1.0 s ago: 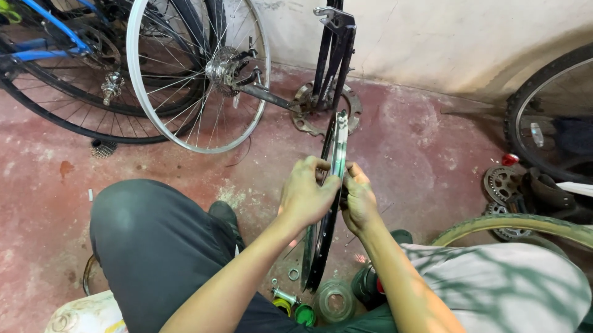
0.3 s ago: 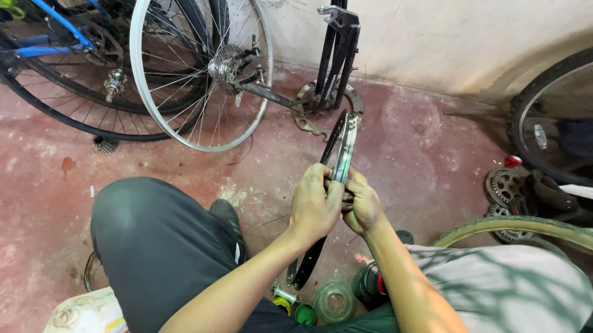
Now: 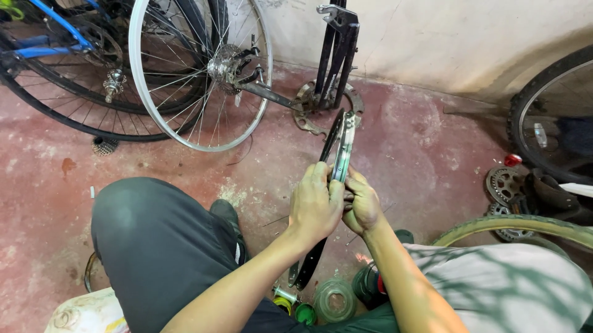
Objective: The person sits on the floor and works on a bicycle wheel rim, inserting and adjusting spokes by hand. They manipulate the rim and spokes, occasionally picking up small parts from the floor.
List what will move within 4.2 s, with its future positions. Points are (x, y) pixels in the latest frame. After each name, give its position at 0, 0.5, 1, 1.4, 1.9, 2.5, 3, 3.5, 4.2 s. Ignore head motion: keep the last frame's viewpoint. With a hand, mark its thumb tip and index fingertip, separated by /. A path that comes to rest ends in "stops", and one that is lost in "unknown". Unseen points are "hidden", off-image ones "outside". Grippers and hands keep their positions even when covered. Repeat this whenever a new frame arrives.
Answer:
black and silver bicycle wheel rim: (327, 194) (328, 192) (331, 180) stops
left hand: (335, 184)/(332, 182) (335, 186)/(330, 185) (337, 172)/(328, 161) (336, 175)/(336, 166) (335, 174)/(336, 167) (336, 172)/(338, 164) stops
right hand: (344, 174)/(335, 164) (344, 172)/(335, 167) (336, 171)/(333, 165) (335, 175)/(329, 174) (335, 172)/(330, 175) (337, 167)/(331, 171) (337, 172)/(333, 176) (337, 173)/(333, 176) (339, 171)/(332, 171)

